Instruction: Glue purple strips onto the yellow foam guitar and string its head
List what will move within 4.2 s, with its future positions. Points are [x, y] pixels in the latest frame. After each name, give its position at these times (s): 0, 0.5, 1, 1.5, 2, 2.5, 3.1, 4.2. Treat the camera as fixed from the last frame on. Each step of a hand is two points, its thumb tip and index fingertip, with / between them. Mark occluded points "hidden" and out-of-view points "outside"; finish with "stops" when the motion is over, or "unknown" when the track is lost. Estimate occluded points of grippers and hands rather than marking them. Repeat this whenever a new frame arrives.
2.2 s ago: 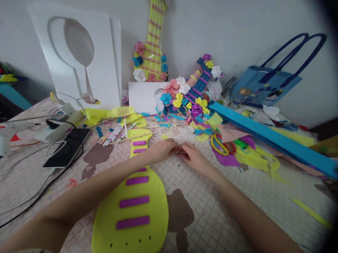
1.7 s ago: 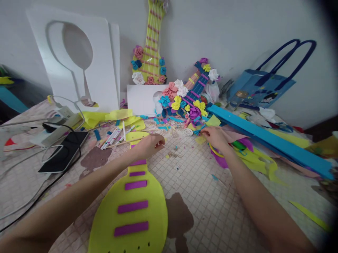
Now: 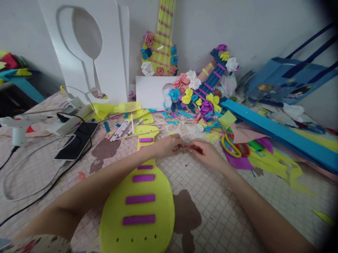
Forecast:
yellow foam guitar with purple strips: [141, 193] [141, 193] [141, 193] [141, 193] [146, 189] [147, 189] [151, 189] [151, 189]
thin wooden skewer: [137, 135] [137, 135] [137, 135] [137, 135] [137, 135] [137, 135] [137, 135] [110, 115]
left hand: [178, 152]/[184, 150] [177, 150]/[180, 152] [161, 141]/[162, 141] [134, 142]/[132, 147] [141, 151]/[141, 152] [140, 158]/[136, 164] [141, 160]/[141, 164] [100, 123]/[102, 129]
right hand: [192, 150]/[187, 150] [193, 148]/[190, 148] [189, 147]/[189, 149] [191, 144]/[190, 146] [190, 142]/[191, 144] [177, 129]/[176, 130] [176, 120]/[175, 120] [140, 132]/[145, 127]

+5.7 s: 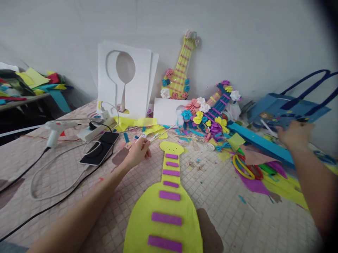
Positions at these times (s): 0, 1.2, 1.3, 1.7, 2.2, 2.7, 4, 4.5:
thin wooden skewer: [161, 134] [165, 136] [166, 136] [164, 136] [158, 136] [154, 136] hidden hidden
left hand: [151, 143]/[149, 147] [152, 145]/[150, 149] [152, 145]/[150, 149] [152, 145]/[149, 149] [158, 148]/[157, 151] [155, 150]/[155, 149] [125, 140]/[126, 139] [133, 135]/[135, 134]
right hand: [273, 122]/[281, 124] [193, 136]/[195, 137] [194, 135]/[195, 137] [207, 127]/[207, 128] unknown

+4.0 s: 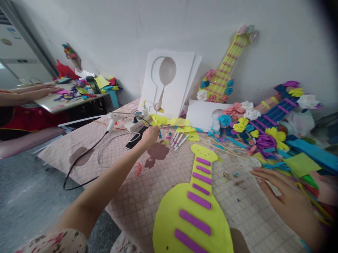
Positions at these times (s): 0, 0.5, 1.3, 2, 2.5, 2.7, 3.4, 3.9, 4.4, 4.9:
blue foam scrap: [160, 133] hidden hidden hidden hidden [172, 118] [171, 129] [172, 130] [172, 130] [170, 135]
left hand: [158, 135]/[159, 134] [165, 132]/[167, 131] [167, 125]/[168, 125] [175, 119]/[176, 119] [175, 118]/[173, 121] [173, 115]/[172, 117] [170, 136]/[169, 134] [170, 138]/[171, 133] [170, 135]/[171, 134] [168, 144]/[169, 138]
right hand: [259, 181]/[251, 174] [257, 185]/[249, 177] [254, 187]/[246, 179] [254, 187]/[246, 181] [253, 187]/[245, 181] [253, 187]/[244, 181] [251, 187]/[243, 182] [249, 188]/[241, 183] stops

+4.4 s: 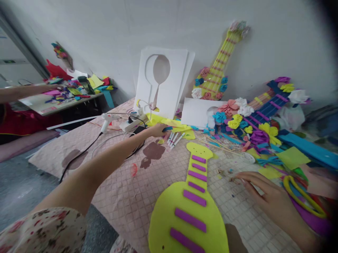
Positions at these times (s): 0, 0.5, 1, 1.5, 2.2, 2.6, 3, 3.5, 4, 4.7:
white marker with green band: [170, 138] [170, 138] [170, 138] [170, 138] [170, 138] [170, 138] [170, 138] [168, 136] [217, 162] [287, 175]
left hand: [165, 134]/[167, 134] [163, 143]/[164, 137] [167, 136]/[165, 135] [197, 133]/[199, 122] [172, 140]/[174, 138] [177, 149]/[177, 150] [178, 152]/[176, 153] [168, 146]/[167, 147] [201, 167]/[193, 170] [205, 157]/[199, 159]
right hand: [243, 184]/[236, 179] [243, 184]/[236, 180] [243, 184]/[235, 181] [245, 184]/[237, 180] [242, 178]/[235, 175] [235, 180]/[231, 177] [233, 176]/[230, 174] [234, 180]/[230, 178] [226, 169]/[219, 162] [273, 168]/[277, 170]

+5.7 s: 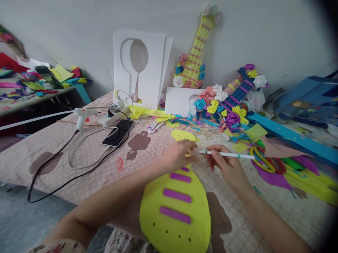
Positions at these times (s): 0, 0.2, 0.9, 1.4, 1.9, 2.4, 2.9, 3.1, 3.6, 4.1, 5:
white marker with green band: [228, 155] [226, 155] [230, 152] [249, 150] [235, 154] [226, 157] [218, 145] [216, 151] [188, 132] [164, 131] [164, 131]
white marker with orange band: [153, 127] [153, 127] [153, 127] [153, 127] [153, 127] [153, 127] [153, 127] [153, 127] [153, 127] [153, 127] [226, 155]
left hand: [195, 156]/[194, 149] [201, 160]/[197, 158] [211, 162]/[201, 170] [204, 162]/[196, 168] [207, 165]/[198, 169] [208, 166]/[198, 170] [207, 154]/[203, 166] [207, 157]/[201, 169] [184, 140]/[183, 150] [149, 126]/[147, 127] [203, 162]/[201, 162]
right hand: [213, 151]/[210, 151] [208, 152]/[207, 158] [215, 148]/[219, 158] [237, 143]/[240, 153] [219, 150]/[218, 158] [212, 154]/[210, 161] [218, 150]/[212, 153] [210, 156]/[211, 142] [207, 159]/[205, 142] [205, 159]/[201, 147] [215, 152]/[212, 156]

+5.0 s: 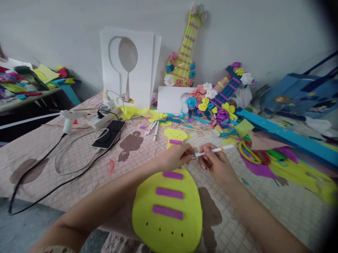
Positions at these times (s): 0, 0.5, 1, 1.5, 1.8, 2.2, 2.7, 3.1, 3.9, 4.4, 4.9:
white marker with orange band: [214, 150] [216, 151] [243, 142] [236, 150] [237, 151] [232, 155] [228, 164] [226, 164] [226, 168] [232, 169] [221, 173]
white marker cap: [193, 156] [197, 157] [194, 147] [191, 139] [196, 143] [187, 140] [188, 144] [185, 144] [189, 147] [187, 145] [185, 145]
left hand: [194, 159]/[192, 159] [198, 161]/[191, 163] [197, 152]/[189, 162] [186, 148]/[188, 147] [191, 146]/[193, 148] [192, 151]/[185, 147] [199, 155]/[188, 152] [201, 153]/[188, 150] [208, 162]/[188, 156] [207, 161]/[188, 155] [207, 156]/[188, 153]
right hand: [204, 148]/[201, 153] [208, 144]/[206, 154] [238, 132]/[236, 142] [223, 145]/[220, 145] [223, 146]/[220, 146] [218, 150]/[214, 149] [213, 156]/[208, 153] [210, 159]/[207, 153] [207, 162]/[204, 159] [215, 161]/[210, 154] [206, 162]/[203, 161]

